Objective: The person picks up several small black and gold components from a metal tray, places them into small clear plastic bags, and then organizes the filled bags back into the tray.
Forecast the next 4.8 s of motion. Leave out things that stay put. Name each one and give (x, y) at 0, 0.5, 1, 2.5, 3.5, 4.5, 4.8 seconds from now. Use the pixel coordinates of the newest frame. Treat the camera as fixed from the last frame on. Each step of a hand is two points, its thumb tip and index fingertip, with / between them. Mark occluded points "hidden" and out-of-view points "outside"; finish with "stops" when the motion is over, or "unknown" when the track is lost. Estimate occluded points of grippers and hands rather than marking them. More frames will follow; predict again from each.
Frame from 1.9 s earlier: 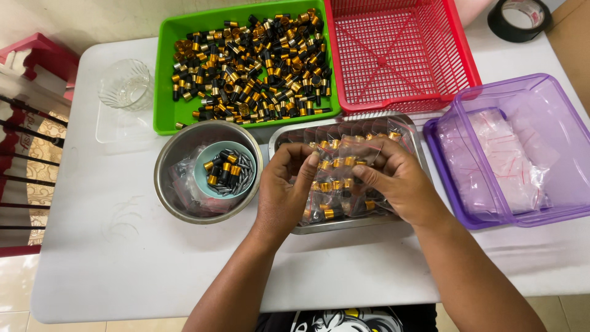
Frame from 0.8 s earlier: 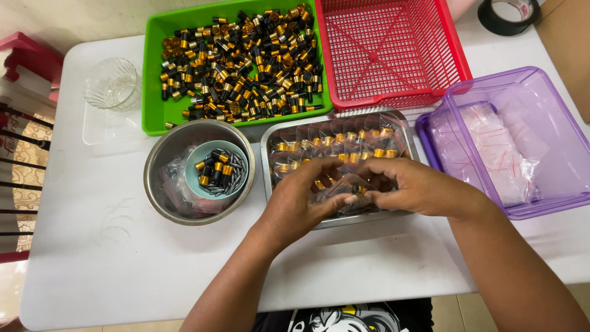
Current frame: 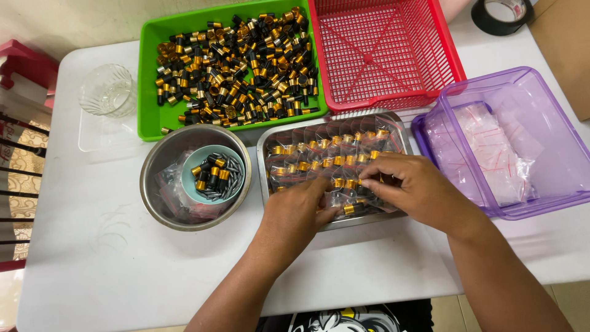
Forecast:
left hand: (334, 210)/(329, 191) (347, 212)/(346, 211) (347, 212)/(346, 212) (229, 155)/(229, 143) (175, 143)/(169, 130) (162, 173)/(153, 183) (158, 198)/(148, 188)
right hand: (366, 184)/(359, 182) (365, 223)/(375, 218) (354, 224)/(361, 216) (361, 200)/(359, 191) (359, 204)/(354, 195) stops

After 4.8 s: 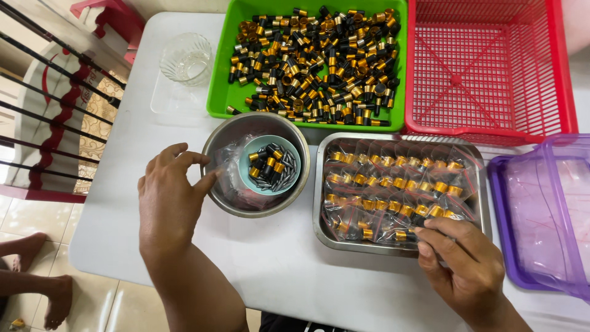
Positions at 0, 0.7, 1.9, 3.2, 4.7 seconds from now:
small clear zip bag: (226, 164) (224, 156) (389, 197) (388, 206) (402, 195)
left hand: (214, 176)/(207, 163) (207, 153)/(206, 152) (386, 193)/(388, 189) (380, 193)/(382, 193) (380, 195)/(375, 202)
right hand: (425, 245)/(419, 232) (430, 235)/(424, 223) (389, 197)/(387, 192) (407, 193)/(407, 216) (435, 199)/(429, 192)

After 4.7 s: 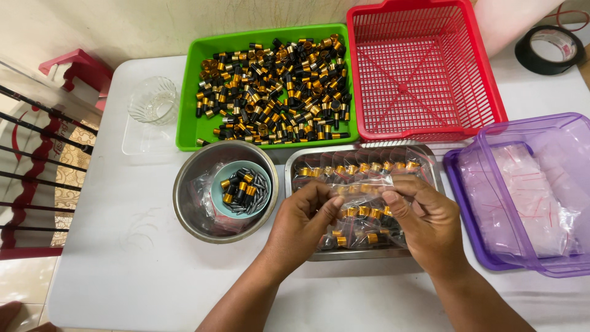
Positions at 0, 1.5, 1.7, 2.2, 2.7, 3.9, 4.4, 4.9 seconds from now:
small clear zip bag: (360, 197) (353, 207) hidden hidden hidden (343, 211) (349, 208) (350, 204)
black and gold cap: hidden hidden hidden (228, 183) hidden (360, 199) (346, 215) (348, 213)
left hand: (340, 200)/(337, 208) (358, 213)/(346, 194) (346, 211)/(341, 198) (355, 199)/(348, 185) (341, 202)/(330, 187) (357, 219)/(345, 188) (352, 216)/(349, 191) (357, 220)/(351, 194)
right hand: (389, 197)/(384, 191) (366, 194)/(354, 190) (271, 213)/(272, 206) (241, 199)/(243, 201) (252, 180)/(221, 164) (365, 208)/(374, 196) (349, 216)/(349, 208) (368, 207)/(360, 205)

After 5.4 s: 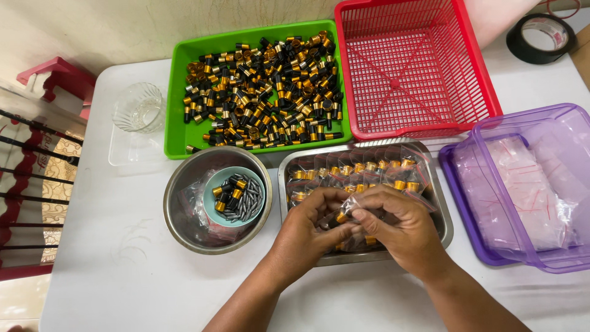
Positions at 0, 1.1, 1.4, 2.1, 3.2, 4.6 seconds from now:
small clear zip bag: (347, 212) (352, 209) (348, 215) (349, 220) (347, 218) (337, 227)
black and gold cap: (340, 218) (356, 214) hidden hidden hidden hidden
left hand: (356, 227)/(350, 200) (353, 222)/(348, 202) (348, 211)/(347, 207) (352, 215)/(350, 213) (330, 201)/(331, 204) (349, 216)/(345, 218)
right hand: (355, 215)/(350, 213) (367, 207)/(358, 201) (355, 218)/(347, 212) (356, 218)/(354, 216) (362, 210)/(360, 210) (355, 220)/(349, 218)

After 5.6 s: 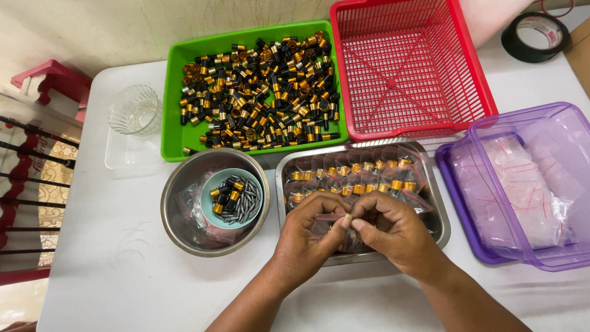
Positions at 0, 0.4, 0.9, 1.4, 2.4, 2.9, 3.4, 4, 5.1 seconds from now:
small clear zip bag: (337, 230) (337, 230) (337, 228) (346, 223) (348, 217) (365, 215) (353, 203) stops
black and gold cap: hidden hidden hidden hidden hidden (366, 217) (353, 207) stops
left hand: (350, 219)/(345, 219) (350, 219)/(347, 222) (344, 217)/(341, 220) (336, 213)/(332, 218) (324, 206)/(320, 210) (357, 226)/(350, 203) (341, 213)/(335, 211) (350, 219)/(339, 200) (337, 209)/(333, 210)
right hand: (355, 222)/(356, 224) (356, 222)/(357, 225) (361, 220)/(362, 224) (366, 216)/(367, 221) (374, 208)/(372, 210) (380, 197)/(377, 195) (360, 212)/(350, 197) (362, 213)/(351, 193) (355, 217)/(344, 198)

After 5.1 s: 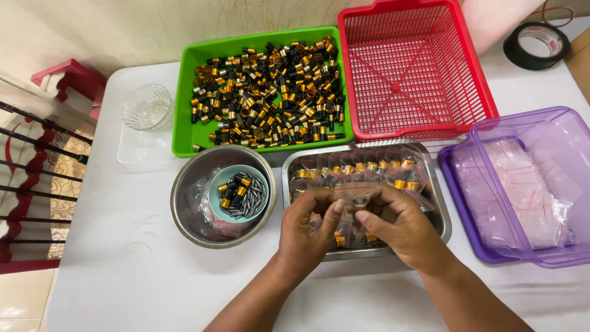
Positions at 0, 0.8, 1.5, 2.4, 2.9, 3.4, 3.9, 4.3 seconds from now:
small clear zip bag: (355, 200) (420, 201) (400, 229) (403, 226) (395, 231) (390, 231) (394, 232) (389, 236)
black and gold cap: (360, 202) (431, 201) (404, 231) (410, 227) (399, 233) (390, 233) (394, 234) (390, 238)
left hand: (340, 204)/(337, 205) (320, 194)/(318, 193) (322, 194)/(321, 195) (392, 265)/(385, 239) (387, 259)/(371, 240) (384, 248)/(373, 241) (386, 258)/(386, 243) (385, 256)/(376, 249)
right hand: (358, 213)/(347, 195) (434, 211)/(437, 195) (408, 241)/(408, 232) (418, 235)/(414, 226) (407, 242)/(408, 237) (405, 245)/(403, 247) (406, 239)/(402, 237) (397, 236)/(401, 237)

